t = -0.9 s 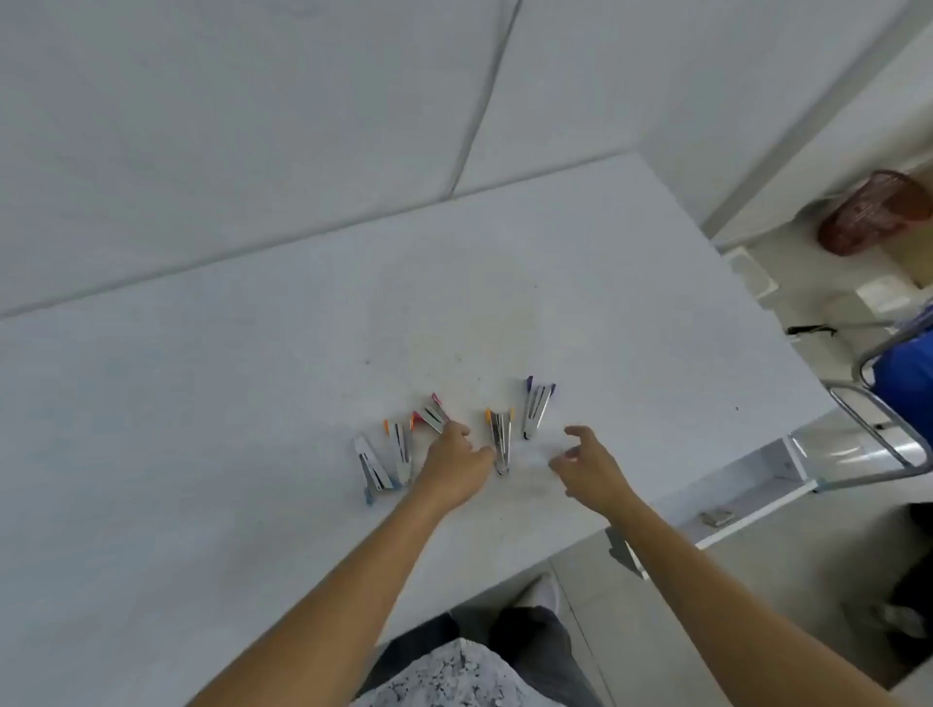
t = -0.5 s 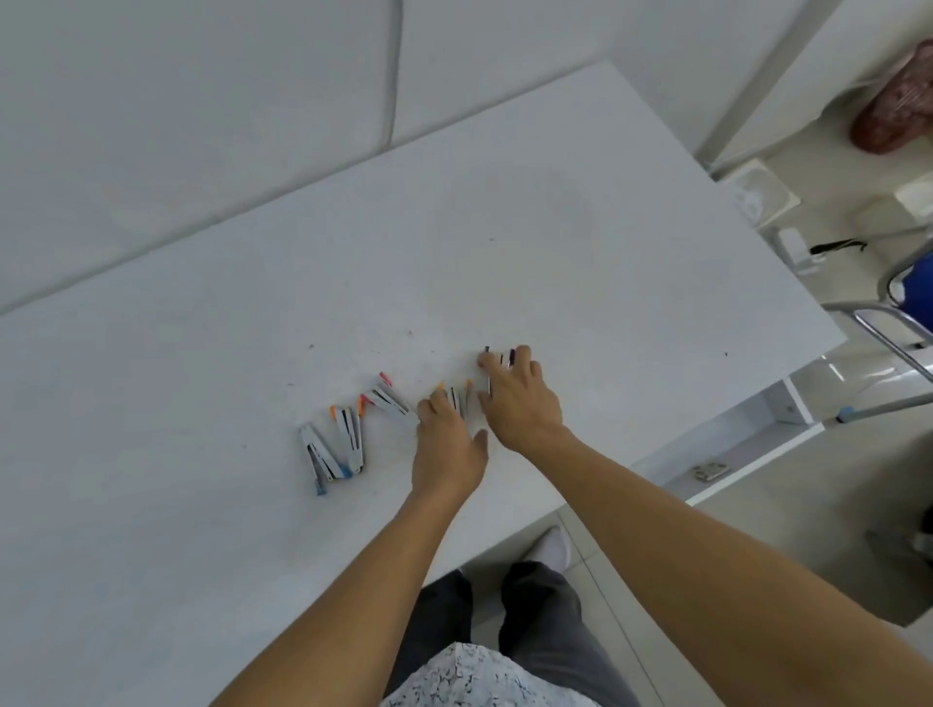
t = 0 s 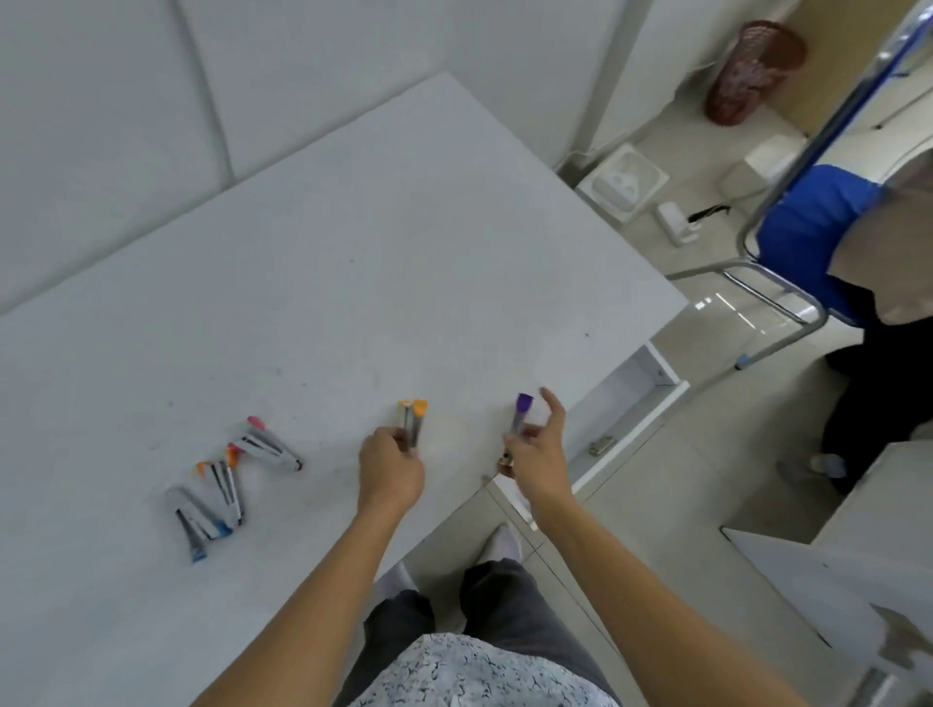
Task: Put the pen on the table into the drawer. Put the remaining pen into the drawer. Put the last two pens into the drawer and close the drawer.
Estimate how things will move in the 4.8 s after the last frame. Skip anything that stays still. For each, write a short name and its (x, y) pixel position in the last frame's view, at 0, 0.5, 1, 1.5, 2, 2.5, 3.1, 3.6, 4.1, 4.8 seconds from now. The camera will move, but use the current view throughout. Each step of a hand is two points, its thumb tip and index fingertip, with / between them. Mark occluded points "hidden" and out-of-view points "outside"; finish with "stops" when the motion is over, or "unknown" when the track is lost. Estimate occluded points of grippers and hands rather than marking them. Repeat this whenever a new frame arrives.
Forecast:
purple-tipped stapler: (518, 421) (586, 431) (587, 415) stops
yellow-tipped stapler: (413, 423) (563, 462) (564, 427) stops
pink-tipped stapler: (268, 446) (268, 446) (268, 446) (268, 446) (263, 432) (352, 454) (614, 444) (610, 387) (626, 380) (624, 386)
blue-tipped stapler: (198, 523) (198, 523) (198, 523) (198, 523) (198, 523) (200, 503) (467, 503) (539, 451) stops
left hand: (410, 452)/(405, 439) (582, 494)/(588, 490) (555, 466)/(532, 443) (398, 501)/(407, 479) (197, 556)/(168, 548) (220, 515)/(198, 531) (467, 526)/(467, 531) (556, 463)/(557, 475) (556, 468)/(526, 458) (250, 541)/(249, 520)
right hand: (513, 438)/(536, 391) (584, 446)/(581, 451) (602, 449)/(593, 419) (455, 462)/(433, 455) (280, 478)/(236, 436) (347, 500)/(351, 467) (587, 458)/(577, 460) (616, 406)/(610, 408) (625, 415)/(629, 390) (319, 494)/(310, 473)

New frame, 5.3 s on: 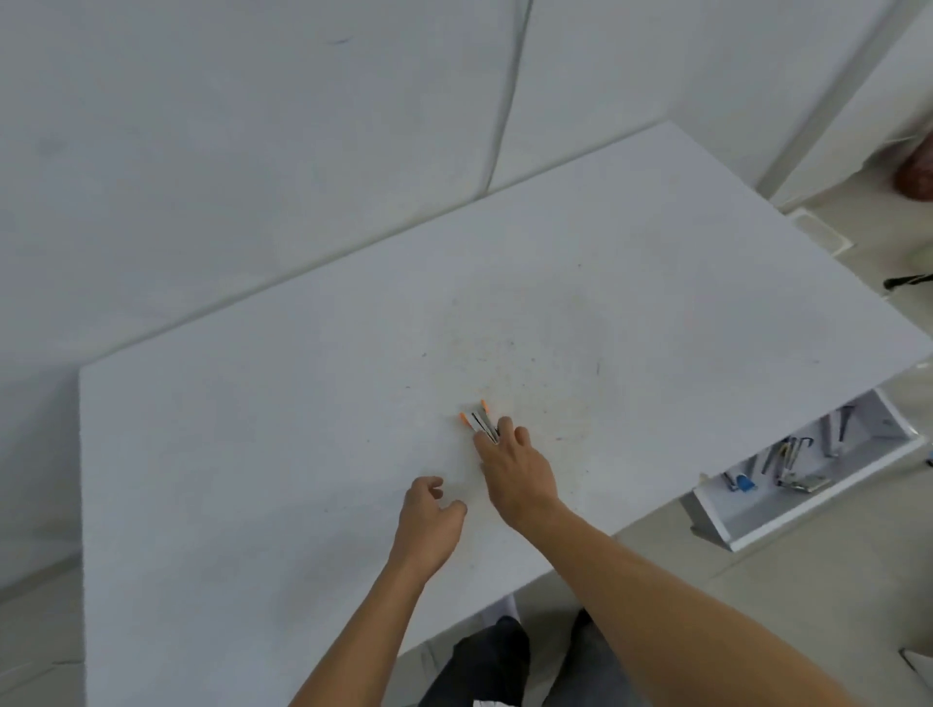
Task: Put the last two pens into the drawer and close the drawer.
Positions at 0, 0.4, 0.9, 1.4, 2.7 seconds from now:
orange-tipped stapler: (480, 423) (620, 451) (832, 494) (772, 452) hidden
left hand: (460, 500)/(441, 476) (589, 499)/(572, 472) (698, 496)/(681, 471) (758, 463)/(743, 441) (775, 489)/(755, 404)
right hand: (496, 470)/(481, 433) (610, 477)/(617, 467) (815, 504)/(804, 511) (772, 471)/(762, 452) (846, 427)/(768, 409)

